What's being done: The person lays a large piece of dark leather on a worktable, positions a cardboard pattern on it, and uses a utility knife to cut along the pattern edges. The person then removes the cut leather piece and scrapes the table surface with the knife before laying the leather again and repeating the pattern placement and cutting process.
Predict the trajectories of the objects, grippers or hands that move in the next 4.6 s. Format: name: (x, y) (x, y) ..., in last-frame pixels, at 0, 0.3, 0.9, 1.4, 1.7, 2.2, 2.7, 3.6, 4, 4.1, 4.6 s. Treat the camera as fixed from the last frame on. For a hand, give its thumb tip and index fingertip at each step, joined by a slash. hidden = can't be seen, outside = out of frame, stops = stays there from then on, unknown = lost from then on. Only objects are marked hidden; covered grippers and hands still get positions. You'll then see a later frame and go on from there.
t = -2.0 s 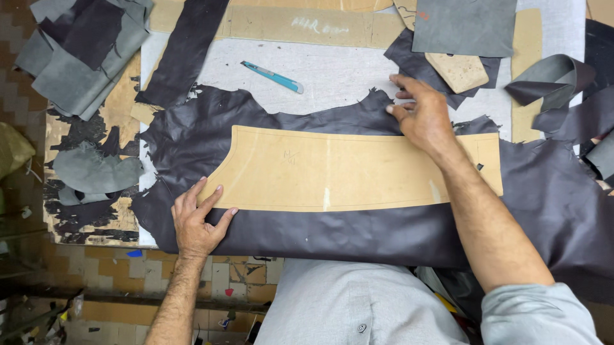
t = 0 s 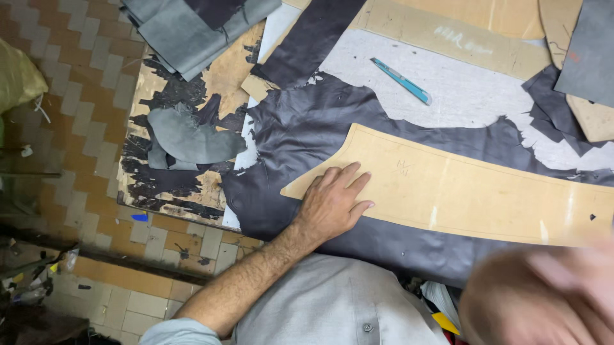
long tan cardboard pattern: (462, 197) (461, 192) (442, 186) (450, 193) (441, 192) (443, 191) (456, 196) stops
left hand: (370, 208)/(367, 175) (364, 196)/(376, 161) (369, 195)/(392, 160) (379, 214)/(393, 160) (380, 226)/(393, 164) (381, 229)/(394, 163) (330, 217)/(324, 202) (301, 201)/(299, 187) (301, 201)/(299, 187) (301, 201)/(299, 187) (299, 195)/(299, 181)
right hand: (484, 225)/(575, 230) (368, 100)/(366, 68) (363, 84)/(367, 82) (489, 190)/(510, 178) (548, 210)/(587, 201) (544, 213)/(582, 203) (543, 213)/(578, 205) (530, 202)/(556, 204) (349, 212)/(371, 202) (388, 194)/(403, 190) (431, 191)/(451, 183)

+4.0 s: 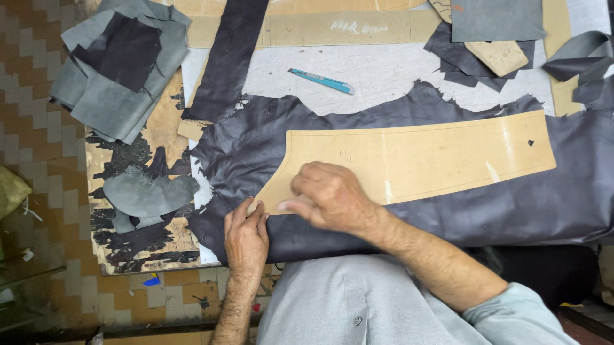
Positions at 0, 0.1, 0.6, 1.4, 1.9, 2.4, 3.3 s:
long tan cardboard pattern: (407, 163) (405, 164) (400, 161) (407, 164) (389, 165) stops
left hand: (266, 216)/(261, 203) (266, 216)/(261, 203) (259, 211)/(255, 198) (331, 285)/(330, 282) (272, 232)/(274, 232) (288, 243)/(288, 243) (264, 228)/(260, 216)
right hand: (292, 211)/(310, 195) (329, 183)/(341, 174) (380, 166)/(395, 153) (390, 166)/(402, 157) (387, 167)/(395, 151) (389, 167)/(395, 149) (380, 171)/(390, 152)

